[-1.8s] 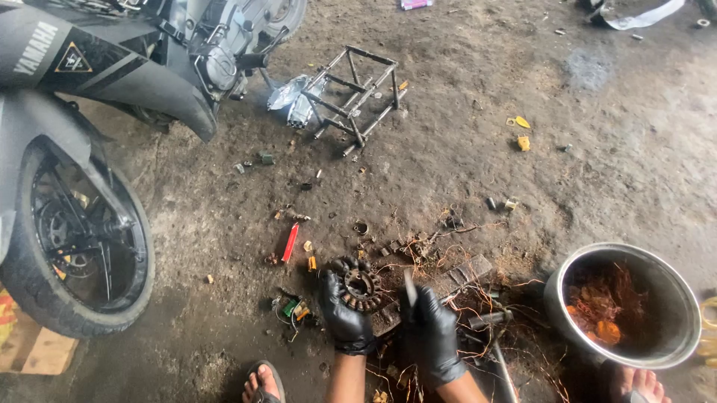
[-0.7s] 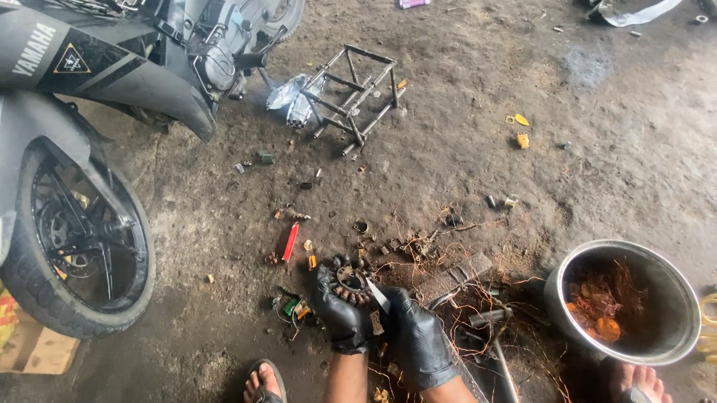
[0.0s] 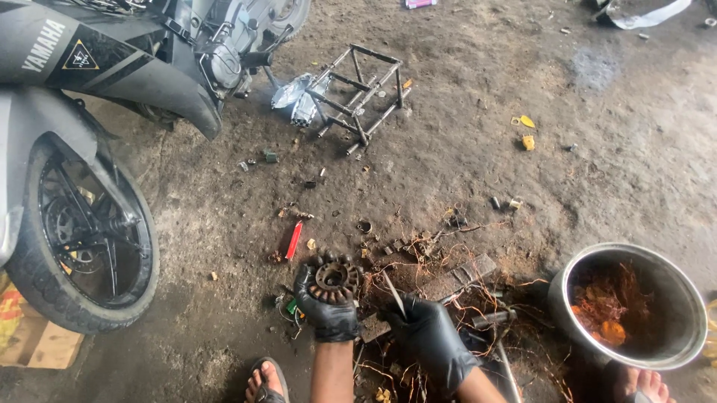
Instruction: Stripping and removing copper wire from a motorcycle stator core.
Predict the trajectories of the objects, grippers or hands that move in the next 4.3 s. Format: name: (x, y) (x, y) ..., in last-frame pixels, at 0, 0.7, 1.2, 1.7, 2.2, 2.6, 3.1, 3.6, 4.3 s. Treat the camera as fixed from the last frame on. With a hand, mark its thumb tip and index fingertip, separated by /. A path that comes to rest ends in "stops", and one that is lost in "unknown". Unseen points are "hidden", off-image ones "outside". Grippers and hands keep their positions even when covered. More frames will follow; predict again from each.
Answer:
round copper-wound stator: (334, 280) (313, 277) (290, 286) (292, 288) (342, 279) (336, 276) (312, 282) (310, 278) (294, 275)
metal scissors: (397, 298) (414, 302) (413, 310) (428, 301) (365, 307) (384, 306) (402, 312) (371, 330) (436, 294)
left hand: (302, 266)/(316, 261) (291, 287)/(293, 296) (248, 283)/(262, 267) (246, 290)/(262, 269) (313, 282)/(320, 270) (315, 283)/(320, 279) (293, 272)/(300, 262) (289, 274)/(290, 266) (271, 261)/(277, 258)
right hand: (386, 314)/(376, 301) (407, 325)/(398, 315) (399, 336)/(399, 340) (422, 320)/(417, 318) (369, 325)/(363, 297) (390, 318)/(377, 312) (412, 319)/(394, 313) (374, 350)/(378, 347) (419, 309)/(410, 322)

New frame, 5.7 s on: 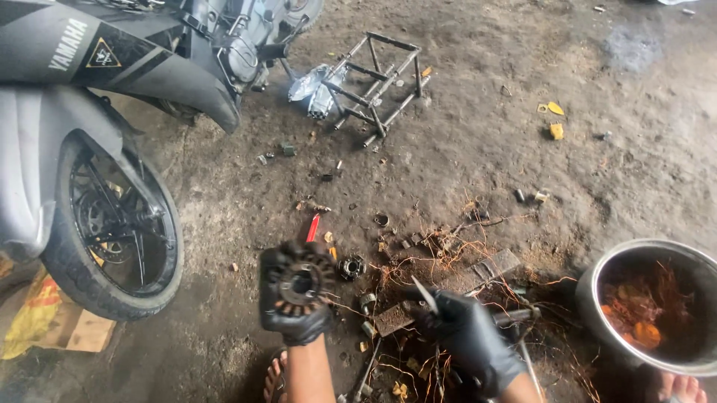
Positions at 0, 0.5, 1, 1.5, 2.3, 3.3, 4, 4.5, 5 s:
round copper-wound stator: (300, 281) (350, 292) (358, 289) (394, 278) (387, 282) (364, 276) (348, 276) (340, 275) (320, 277)
metal scissors: (427, 298) (402, 307) (405, 308) (438, 282) (425, 289) (392, 316) (380, 327) (380, 333) (401, 333)
left hand: (231, 283)/(243, 262) (285, 285)/(311, 256) (303, 285)/(339, 255) (366, 259)/(375, 248) (358, 263)/(364, 251) (347, 264)/(355, 241) (327, 269)/(327, 255) (315, 269)/(320, 257) (293, 273)/(301, 260)
right hand: (429, 314)/(419, 299) (378, 321)/(376, 310) (388, 318)/(386, 302) (422, 296)/(420, 315) (413, 300)/(404, 319) (390, 339)/(382, 305) (389, 342)/(379, 324) (389, 350)/(377, 330) (401, 342)/(392, 329)

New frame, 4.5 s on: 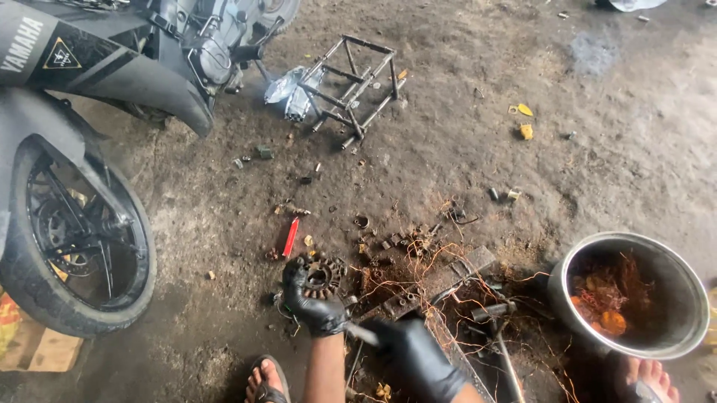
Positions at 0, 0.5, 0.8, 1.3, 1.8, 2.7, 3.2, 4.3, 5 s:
round copper-wound stator: (320, 278) (300, 280) (344, 277) (326, 279) (314, 275) (344, 281) (329, 268) (339, 273) (308, 279)
metal scissors: (363, 334) (383, 332) (371, 299) (371, 314) (404, 298) (374, 295) (358, 323) (376, 309) (357, 341)
left hand: (295, 273)/(300, 261) (272, 277)/(279, 264) (328, 274)/(325, 260) (303, 274)/(305, 262) (294, 261)/(305, 256) (323, 276)/(325, 262) (310, 281)/(319, 279) (314, 266)/(318, 255) (283, 268)/(295, 255)
right hand: (372, 350)/(360, 330) (384, 341)/(375, 329) (382, 303)/(368, 297) (385, 315)/(372, 319) (418, 299)/(395, 298) (380, 314)/(372, 303) (375, 331)/(366, 317) (378, 318)/(371, 307) (366, 350)/(354, 337)

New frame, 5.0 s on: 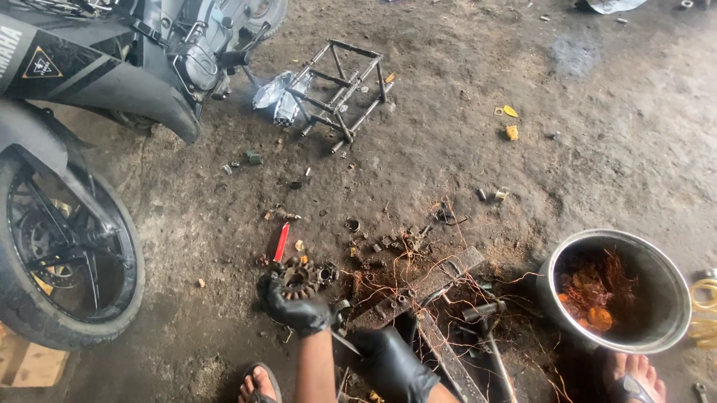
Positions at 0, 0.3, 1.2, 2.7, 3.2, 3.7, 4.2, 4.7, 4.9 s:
round copper-wound stator: (296, 281) (296, 282) (313, 278) (335, 277) (352, 288) (352, 286) (356, 286) (340, 283) (335, 283)
metal scissors: (346, 343) (401, 290) (351, 342) (373, 311) (356, 331) (361, 326) (383, 307) (355, 329) (402, 292)
left hand: (270, 270)/(282, 258) (271, 286)/(273, 282) (292, 269)/(295, 262) (310, 264)/(314, 252) (326, 274)/(336, 276) (316, 282)/(339, 294) (318, 284)/(344, 291) (311, 270)/(321, 268) (321, 274)/(331, 268)
right hand: (356, 351)/(344, 338) (405, 306)/(401, 301) (366, 326)/(351, 333) (375, 316)/(371, 304) (365, 331)/(361, 333) (373, 337)/(365, 325) (392, 319)/(387, 307) (363, 342)/(355, 331) (384, 313)/(382, 292)

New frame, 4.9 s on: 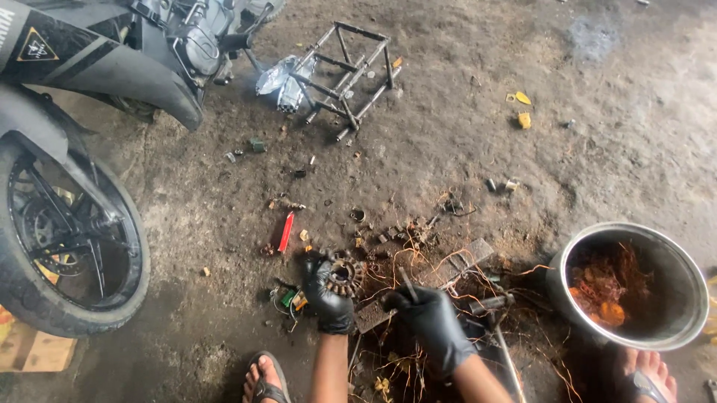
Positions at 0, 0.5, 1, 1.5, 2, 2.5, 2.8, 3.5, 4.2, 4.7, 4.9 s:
round copper-wound stator: (341, 276) (338, 280) (347, 269) (364, 277) (363, 283) (362, 278) (352, 280) (345, 279) stops
metal scissors: (409, 288) (359, 334) (384, 297) (385, 297) (383, 309) (415, 280) (364, 326) (435, 282) (379, 299) (382, 312) (357, 330)
left hand: (326, 267)/(336, 262) (308, 273)/(324, 266) (316, 261)/(331, 255) (341, 257)/(356, 249) (343, 263)/(354, 270) (341, 264)/(345, 259) (327, 267)/(333, 267) (322, 265)/(334, 257) (322, 264)/(334, 250) (319, 270)/(327, 260) (318, 269)/(326, 259)
right hand: (390, 309)/(388, 286) (365, 346)/(357, 337) (373, 317)/(366, 296) (385, 311)/(378, 286) (386, 317)/(377, 298) (400, 292)/(392, 291) (376, 331)/(367, 317) (436, 280)/(424, 271) (379, 303)/(373, 287) (398, 306)/(388, 305) (369, 336)/(360, 324)

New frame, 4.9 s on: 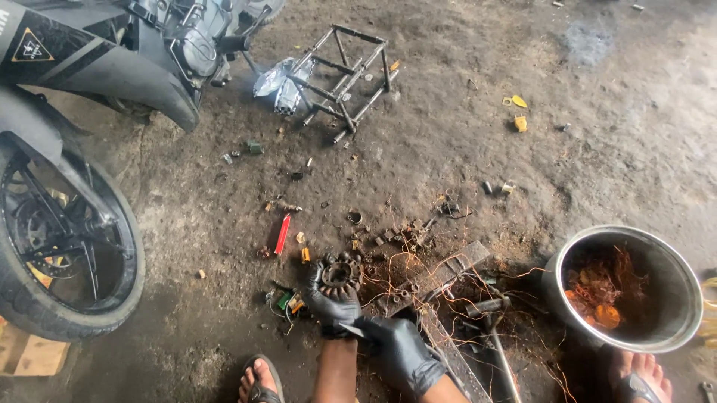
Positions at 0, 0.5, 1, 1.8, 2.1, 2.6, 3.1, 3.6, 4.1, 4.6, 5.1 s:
round copper-wound stator: (338, 276) (330, 278) (339, 279) (336, 275) (346, 277) (333, 274) (342, 280) (332, 284) (320, 278) (340, 284) (337, 282)
metal scissors: (353, 330) (404, 297) (361, 306) (348, 333) (345, 335) (382, 319) (393, 304) (425, 286) (372, 322) (388, 289) (398, 291)
left hand: (314, 270)/(322, 259) (301, 282)/(304, 285) (309, 270)/(323, 255) (308, 268)/(317, 263) (312, 263)/(327, 257) (305, 273)/(313, 274) (321, 266)/(331, 262) (308, 267)/(318, 261) (292, 276)/(301, 283) (318, 273)/(320, 262) (304, 271)/(314, 259)
right hand: (365, 337)/(356, 325) (411, 313)/(397, 291) (374, 308)/(364, 300) (375, 315)/(362, 320) (364, 334)/(363, 331) (399, 305)/(392, 313) (381, 316)/(377, 297) (413, 304)/(407, 289) (385, 337)/(377, 317) (378, 305)/(378, 286) (410, 283)/(398, 277)

